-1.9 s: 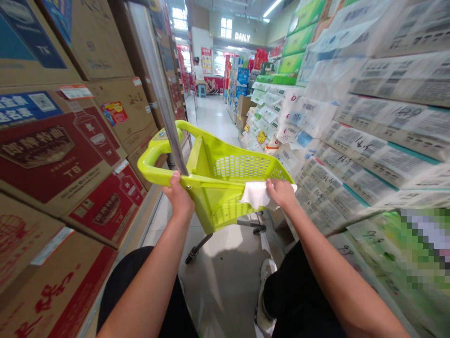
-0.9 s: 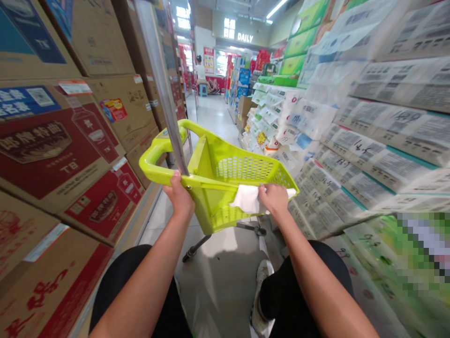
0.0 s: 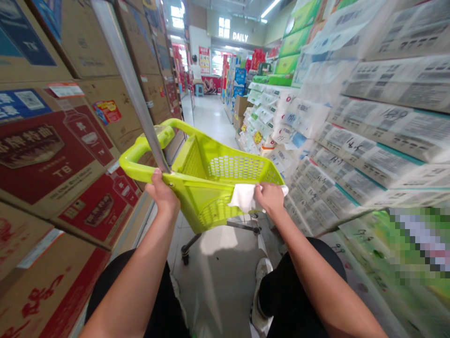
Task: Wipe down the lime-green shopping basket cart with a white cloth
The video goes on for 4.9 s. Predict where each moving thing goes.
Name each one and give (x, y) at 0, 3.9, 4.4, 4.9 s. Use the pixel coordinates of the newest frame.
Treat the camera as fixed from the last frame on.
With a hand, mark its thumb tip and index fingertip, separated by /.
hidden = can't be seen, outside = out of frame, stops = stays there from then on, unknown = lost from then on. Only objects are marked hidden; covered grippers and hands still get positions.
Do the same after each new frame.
lime-green shopping basket cart: (214, 178) (204, 185) (204, 190) (204, 195)
white cloth: (249, 196) (228, 233) (238, 226) (241, 233)
left hand: (155, 172)/(163, 174) (186, 186)/(170, 170) unknown
right hand: (256, 185)/(259, 192) (197, 240)/(208, 240) (238, 231)/(242, 230) (249, 208)/(247, 210)

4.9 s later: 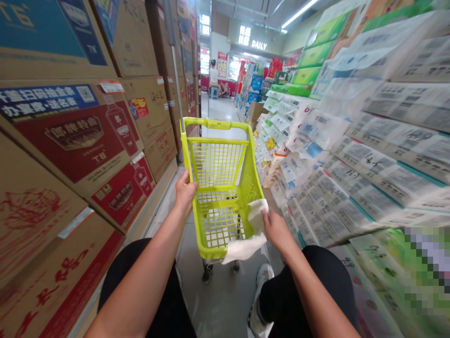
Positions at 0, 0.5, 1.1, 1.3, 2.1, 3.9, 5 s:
lime-green shopping basket cart: (220, 192) (224, 195) (223, 192) (225, 196) (234, 212) (233, 218) (232, 214)
white cloth: (252, 233) (260, 205) (263, 219) (267, 217) hidden (266, 209) (264, 187)
left hand: (200, 185)/(193, 165) (203, 188)/(197, 167) (203, 185)/(195, 167) (202, 188)/(196, 168) (206, 194)/(205, 171) (207, 193)/(208, 167) (204, 191)/(201, 168)
right hand: (262, 210)/(259, 212) (257, 174)/(259, 176) (263, 198)/(263, 198) (266, 189)/(266, 200) unknown

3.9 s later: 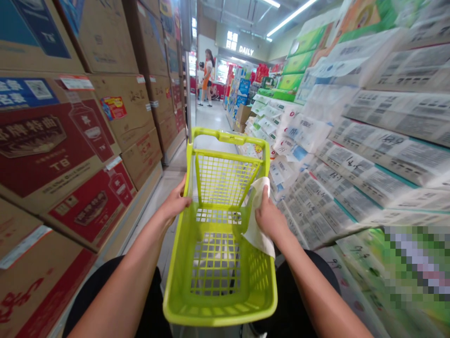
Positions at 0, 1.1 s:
white cloth: (256, 216) (253, 192)
right hand: (259, 209)/(266, 185) (254, 191)/(263, 169)

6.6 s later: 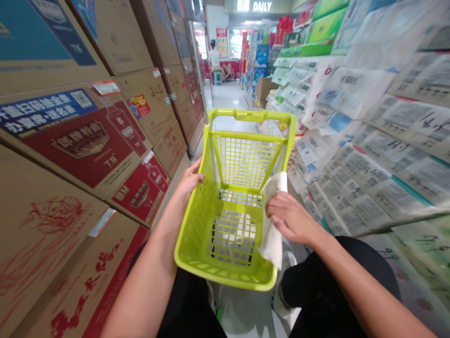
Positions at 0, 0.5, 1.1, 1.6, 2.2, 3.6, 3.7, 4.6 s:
lime-green shopping basket cart: (237, 205) (238, 211) (242, 196) (253, 188) (248, 185) (244, 186) (245, 186) (244, 190)
white cloth: (273, 221) (275, 223) (267, 228) (304, 192) (306, 185) (263, 219) (250, 233) (280, 195)
right hand: (271, 220)/(274, 225) (278, 217)/(278, 223) (256, 225)/(261, 226) (292, 189)/(290, 190) (280, 192)/(285, 196) (257, 219)/(257, 219) (247, 242)/(246, 234) (270, 196)/(273, 198)

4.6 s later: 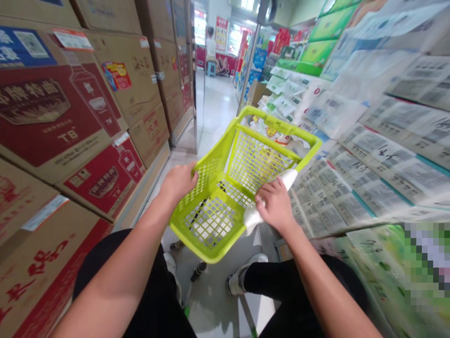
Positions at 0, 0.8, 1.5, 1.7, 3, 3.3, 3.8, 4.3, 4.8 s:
white cloth: (267, 199) (267, 191) (264, 201) (263, 201) (254, 217) (278, 192) (272, 192) (270, 205) (240, 232)
right hand: (257, 198)/(258, 201) (284, 188)/(285, 181) (277, 205)/(281, 203) (294, 202)/(303, 191) (241, 229)/(240, 224) (256, 199)/(257, 199) (260, 194)/(254, 203) (256, 204)/(258, 215) (248, 216)/(251, 217)

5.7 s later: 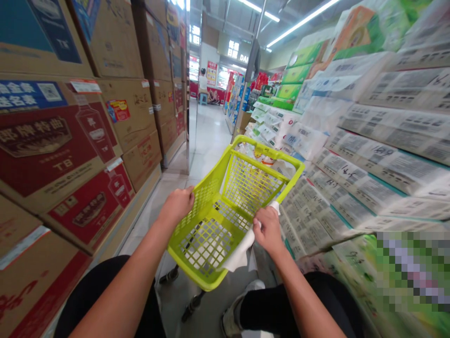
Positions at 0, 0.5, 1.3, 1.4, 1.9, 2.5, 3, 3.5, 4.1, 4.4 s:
white cloth: (247, 240) (249, 236) (250, 233) (250, 233) (252, 230) (240, 247) (240, 241) (238, 245) (255, 220) (271, 204)
right hand: (253, 221)/(254, 228) (250, 223)/(250, 227) (251, 224)/(249, 219) (252, 224)/(249, 220) (255, 220)/(251, 221) (250, 234)/(246, 227) (251, 240)/(254, 213) (252, 248)/(251, 216) (261, 219)/(260, 198) (271, 199)/(271, 187)

